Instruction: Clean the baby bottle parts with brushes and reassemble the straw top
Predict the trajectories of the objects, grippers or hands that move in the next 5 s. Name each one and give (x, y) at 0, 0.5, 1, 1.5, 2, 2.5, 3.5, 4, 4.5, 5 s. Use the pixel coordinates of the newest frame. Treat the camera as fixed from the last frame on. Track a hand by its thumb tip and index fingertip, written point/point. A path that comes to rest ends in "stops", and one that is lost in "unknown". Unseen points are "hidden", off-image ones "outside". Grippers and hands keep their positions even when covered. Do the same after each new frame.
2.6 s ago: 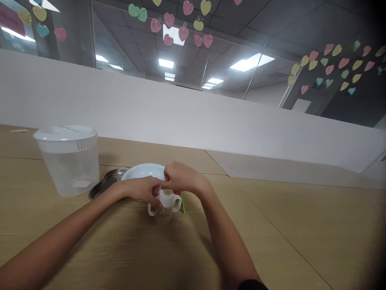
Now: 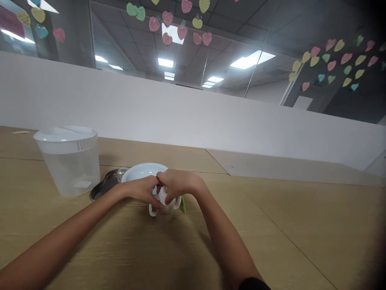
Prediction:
left hand: (163, 209)/(165, 194) (162, 209)/(168, 194) (162, 210)/(167, 196) (161, 209)/(167, 195) (161, 209)/(169, 191) (160, 209)/(167, 194) (161, 208)/(166, 196) (151, 207)/(165, 183) (126, 180)/(124, 182) (115, 189)/(119, 186)
right hand: (167, 207)/(160, 190) (168, 190)/(169, 187) (171, 189)/(167, 189) (164, 197)/(167, 191) (162, 200)/(160, 193) (161, 201)/(158, 194) (165, 200)/(167, 189) stops

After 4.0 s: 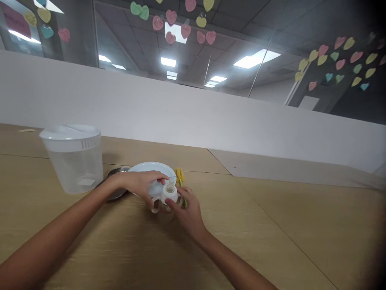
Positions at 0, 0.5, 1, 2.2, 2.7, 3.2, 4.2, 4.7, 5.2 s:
clear dome bottle cap: hidden hidden hidden hidden (117, 168) (180, 179) (173, 185) (171, 184) (169, 185)
left hand: (154, 206)/(168, 183) (129, 179)/(127, 180) (118, 188)/(121, 184) unknown

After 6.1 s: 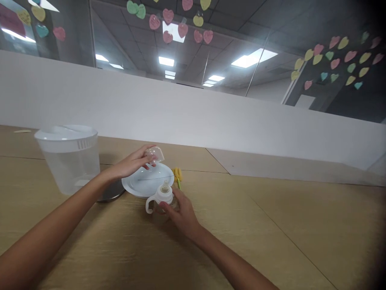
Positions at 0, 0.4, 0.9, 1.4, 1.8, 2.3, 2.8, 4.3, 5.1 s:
white screw collar ring: (165, 194) (165, 194) (165, 194) (165, 196) (163, 195) (162, 195) (161, 194) (158, 186) (167, 173)
clear silicone nipple: (166, 186) (166, 186) (166, 186) (165, 188) (164, 187) (163, 187) (161, 187) hidden (166, 167)
clear dome bottle cap: (156, 155) (147, 174) (147, 179) hidden hidden hidden hidden hidden hidden
left hand: (155, 155)/(158, 147) (149, 178)/(152, 169) (147, 186)/(152, 172) (173, 195)/(177, 193) (165, 200)/(178, 182) (165, 200)/(175, 190) (169, 199)/(166, 190) (167, 173)/(152, 178) (167, 162)/(167, 164)
right hand: (161, 203)/(163, 189) (161, 203)/(163, 189) (161, 202)/(163, 189) (162, 203)/(164, 186) (157, 210)/(163, 184) (157, 210)/(162, 191) (158, 209)/(161, 195) (156, 210)/(161, 191) (162, 199)/(160, 187)

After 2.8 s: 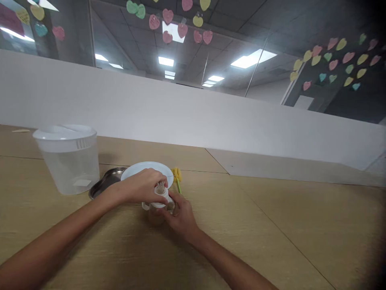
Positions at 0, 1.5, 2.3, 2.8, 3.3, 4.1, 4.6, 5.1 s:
white screw collar ring: (160, 194) (158, 186) (167, 173) (146, 144) (139, 142) (146, 154) (152, 159) (160, 161)
clear silicone nipple: (160, 187) hidden (166, 166) (141, 138) (135, 137) (144, 150) (149, 155) (154, 158)
thin translucent bottle straw: hidden hidden (166, 189) (160, 159) (156, 165) (156, 179) hidden hidden
left hand: (168, 199)/(165, 190) (167, 173)/(151, 178) (167, 162)/(167, 163) (139, 131)/(141, 134) (135, 131)/(136, 134) (147, 145)/(146, 147) (152, 152)/(150, 155) (157, 158)/(155, 157)
right hand: (158, 208)/(160, 194) (156, 210)/(161, 191) (162, 199)/(160, 187) (167, 169)/(163, 169) (163, 168)/(162, 171) (162, 183)/(161, 181) (152, 171)/(151, 149) (152, 171)/(150, 153)

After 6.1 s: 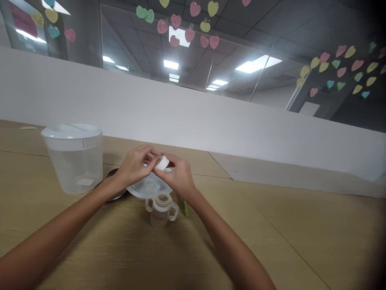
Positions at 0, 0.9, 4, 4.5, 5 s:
white screw collar ring: (163, 164) (163, 187) stops
clear silicone nipple: (157, 161) (148, 177) (145, 177) stops
clear plastic pitcher with white lid: (75, 158) (75, 158) (75, 156) (100, 145) (116, 156)
left hand: (159, 158)/(159, 158) (153, 177)/(150, 177) (72, 137)/(75, 142) (128, 132)/(115, 123) (140, 140)/(128, 132)
right hand: (155, 168)/(155, 159) (157, 190)/(165, 185) (161, 179)/(164, 178) (160, 165)/(158, 158) (164, 161)/(160, 160)

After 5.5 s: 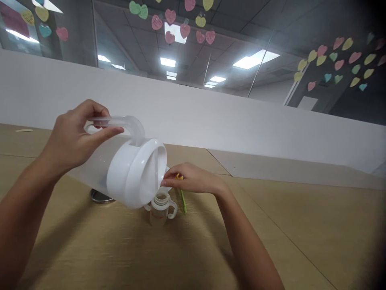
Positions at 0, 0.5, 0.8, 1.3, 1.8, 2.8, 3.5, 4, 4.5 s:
clear plastic pitcher with white lid: (116, 167) (115, 170) (120, 176) (126, 183) (131, 181) hidden hidden (73, 164) (73, 164)
left hand: (120, 127)/(107, 122) (129, 134)/(115, 126) (132, 138)/(118, 130) (137, 143)/(126, 139) (139, 141)/(129, 139) unknown
right hand: (163, 184)/(165, 189) (161, 209)/(156, 197) (158, 209)/(157, 198) (160, 212)/(155, 202) unknown

